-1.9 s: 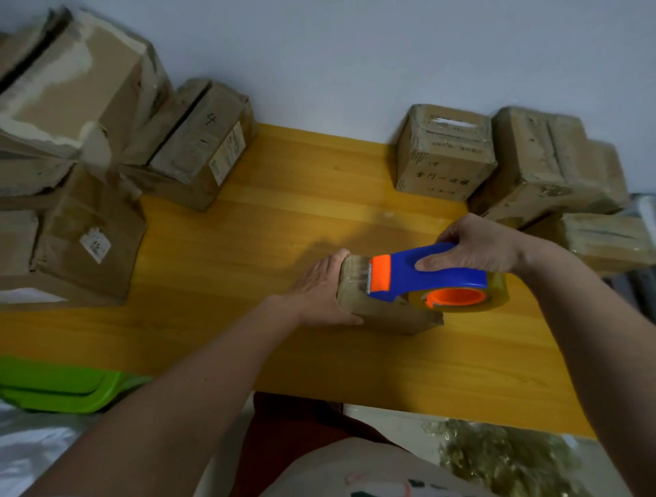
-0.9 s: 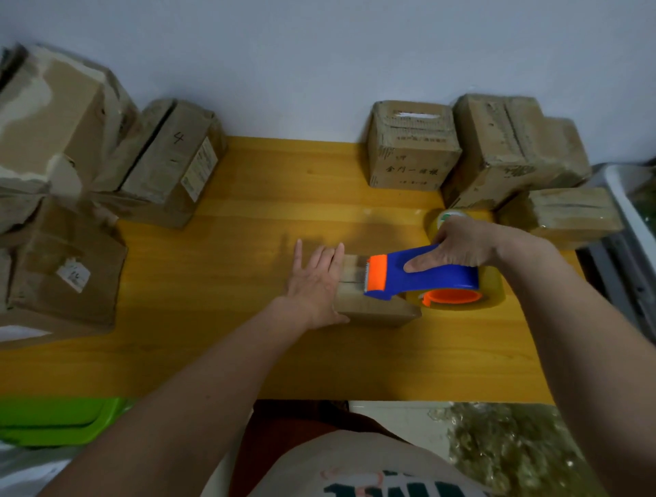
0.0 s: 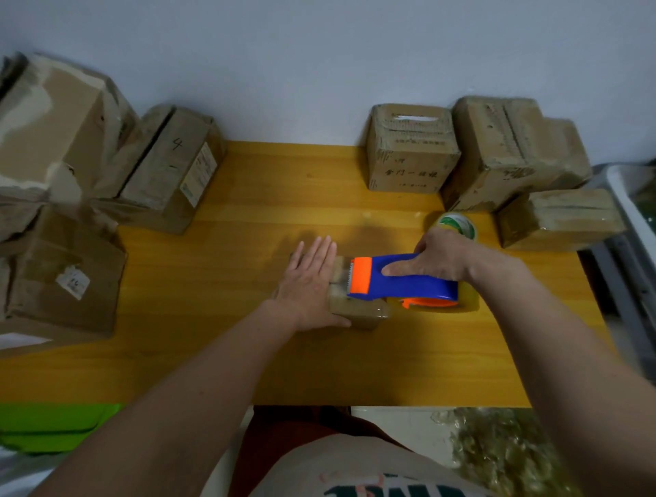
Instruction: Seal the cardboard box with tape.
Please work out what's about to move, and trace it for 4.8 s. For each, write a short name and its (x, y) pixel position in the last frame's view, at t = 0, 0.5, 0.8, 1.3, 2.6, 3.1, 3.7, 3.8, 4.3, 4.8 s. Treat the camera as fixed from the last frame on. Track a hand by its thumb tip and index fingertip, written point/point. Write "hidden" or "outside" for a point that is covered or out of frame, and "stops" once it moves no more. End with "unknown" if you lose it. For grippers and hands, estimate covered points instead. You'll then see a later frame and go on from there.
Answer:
small cardboard box: (336, 291) (340, 289) (337, 285) (339, 282) (329, 279) (319, 274) (319, 274) (317, 275) (330, 301) (339, 263)
blue and orange tape dispenser: (410, 281) (435, 284) (434, 283) (475, 293) (427, 303) stops
left hand: (353, 321)/(334, 238) (354, 322)/(336, 239) (384, 327)/(371, 244) (384, 321)/(370, 243) (343, 313)/(318, 240) (345, 303)/(314, 239) (346, 302)/(313, 239) (345, 306)/(312, 241) (314, 365)/(327, 291) (342, 308)/(329, 264)
right hand: (380, 267)/(414, 263) (405, 267)/(434, 268) (404, 266)/(433, 267) (452, 282)/(477, 286) (412, 290)/(437, 294) (353, 274)/(360, 253) (360, 261)/(366, 258) (357, 262)/(353, 259) (346, 254)/(349, 252) (358, 287)/(382, 258)

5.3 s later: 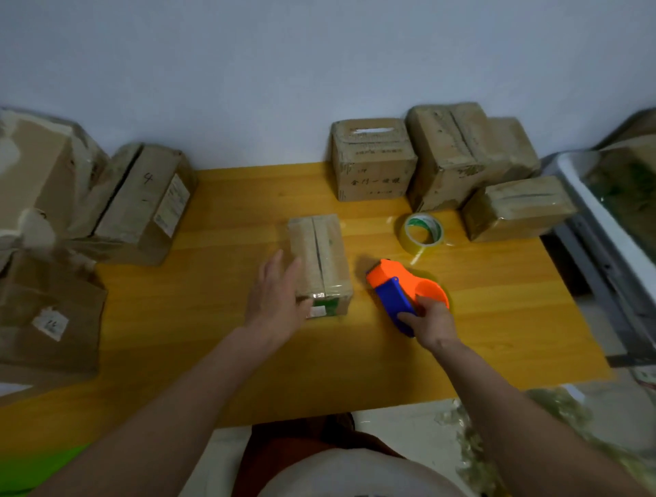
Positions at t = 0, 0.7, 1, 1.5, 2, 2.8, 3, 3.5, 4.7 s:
small cardboard box: (320, 264) (315, 269) (315, 269) (315, 269) (315, 269) (311, 262) (316, 260) (319, 259) (303, 272)
blue and orange tape dispenser: (408, 295) (398, 321) (379, 336) (400, 345) (382, 293) (381, 287) (395, 284) (424, 281) (413, 293)
left hand: (309, 297)/(299, 251) (338, 277)/(352, 275) (323, 296)/(325, 294) (289, 309)/(292, 305) (284, 293)/(288, 291) (305, 320)/(316, 276) (308, 320)/(317, 277) (321, 322)/(339, 273) (306, 312)/(325, 273)
right hand: (399, 315)/(410, 314) (402, 330)/(402, 329) (376, 338)/(386, 334) (389, 346)/(398, 333) (363, 287)/(387, 274) (359, 280)/(383, 274) (375, 281)/(395, 274) (401, 275)/(430, 273) (393, 308)/(416, 294)

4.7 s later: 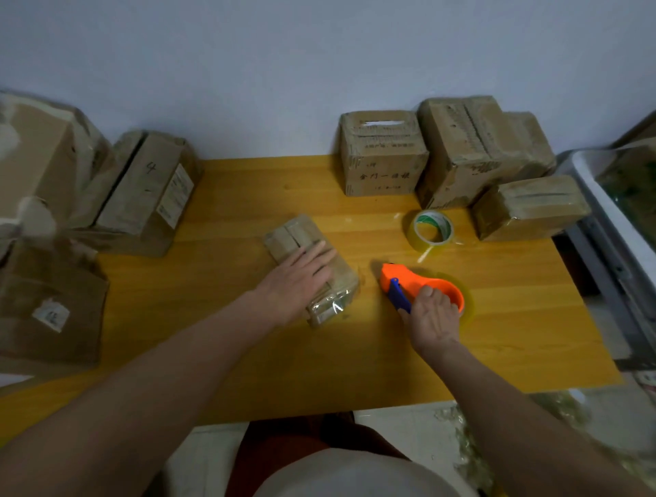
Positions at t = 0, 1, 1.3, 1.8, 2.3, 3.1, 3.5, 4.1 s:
small cardboard box: (312, 270) (293, 292) (295, 292) (300, 287) (289, 286) stops
left hand: (312, 310)/(332, 270) (342, 329)/(316, 252) (341, 341)/(337, 253) (355, 312)/(329, 257) (349, 292)/(310, 235) (326, 306)/(290, 242) (329, 305)/(287, 242) (329, 306)/(281, 252)
right hand: (400, 307)/(425, 293) (344, 267)/(338, 259) (363, 251)/(350, 263) (336, 250)/(331, 236) (373, 236)/(356, 240) (351, 251)/(321, 255) (360, 252)/(342, 256) (291, 241)/(305, 261)

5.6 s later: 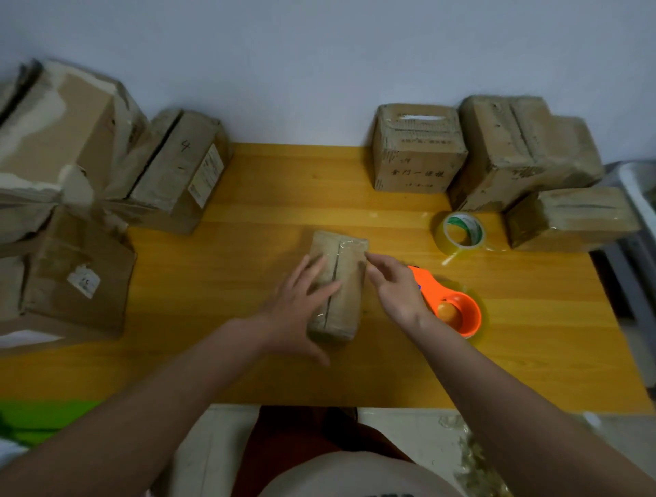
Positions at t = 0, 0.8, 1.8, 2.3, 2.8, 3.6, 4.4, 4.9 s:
small cardboard box: (336, 285) (343, 247) (336, 240) (336, 240) (336, 240) (336, 240) (338, 242) (338, 234)
blue and orange tape dispenser: (447, 303) (440, 304) (406, 338) (390, 337) (410, 319) (379, 279) (429, 277) (427, 274)
left hand: (330, 358)/(342, 273) (341, 288)/(345, 239) (358, 294)/(365, 290) (331, 290)/(335, 292) (318, 285)/(322, 282) (299, 284)/(282, 269) (306, 306)/(321, 263) (342, 294)/(366, 255)
right hand: (368, 267)/(366, 256) (437, 323)/(447, 322) (430, 347)/(411, 331) (392, 331)/(398, 334) (401, 310)/(411, 310) (364, 272)/(387, 263) (406, 267)/(435, 264) (403, 265)/(429, 263)

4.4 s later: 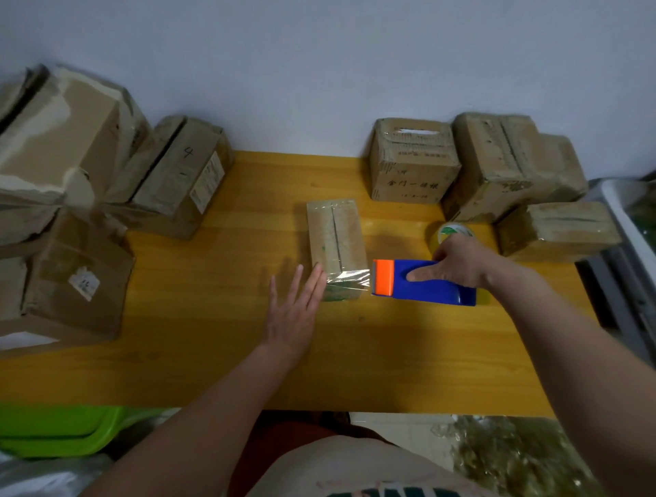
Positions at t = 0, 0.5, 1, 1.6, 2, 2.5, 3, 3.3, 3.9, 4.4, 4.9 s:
small cardboard box: (337, 249) (337, 241) (339, 240) (336, 240) (337, 242) (336, 243) (306, 277) (302, 292) (300, 293) (304, 292) (294, 282)
blue and orange tape dispenser: (425, 283) (422, 281) (445, 287) (448, 264) (435, 291) (423, 302) stops
left hand: (306, 311)/(321, 268) (341, 299)/(365, 262) (337, 302)/(362, 259) (330, 304)/(361, 257) (310, 299)/(335, 244) (303, 295)/(323, 263) (332, 307)/(324, 298) (340, 322)/(311, 250) (344, 317)/(332, 256) (343, 318)/(331, 252) (339, 290)/(301, 245)
right hand: (404, 273)/(431, 271) (400, 271)/(425, 270) (428, 280)/(450, 277) (413, 265)/(428, 267) (417, 288)/(441, 295) (367, 273)/(367, 263) (348, 257)/(343, 249) (356, 244)/(346, 246) (341, 269)/(339, 254) (340, 245)/(320, 271) (346, 259)/(328, 259)

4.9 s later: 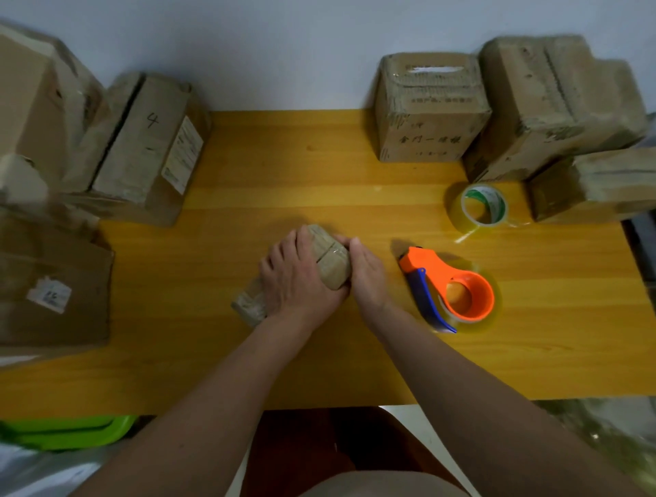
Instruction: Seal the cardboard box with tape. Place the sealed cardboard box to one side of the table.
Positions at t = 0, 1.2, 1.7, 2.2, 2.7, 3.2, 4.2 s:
small cardboard box: (295, 275) (304, 270) (302, 264) (332, 166) (332, 102) stops
cardboard box marked 4: (138, 148) (138, 148) (138, 148) (138, 148) (138, 148) (138, 148) (240, 229)
left hand: (349, 279)/(300, 228) (338, 305)/(275, 232) (282, 307)/(238, 276) (284, 222)/(287, 159) (283, 141)/(290, 82) (212, 101)/(183, 57) (261, 260)/(199, 220)
right hand: (356, 242)/(333, 242) (296, 225)/(308, 235) (346, 287)/(354, 243) (366, 197)/(337, 154) (361, 133)/(331, 83) (305, 119)/(276, 68) (272, 241)/(264, 202)

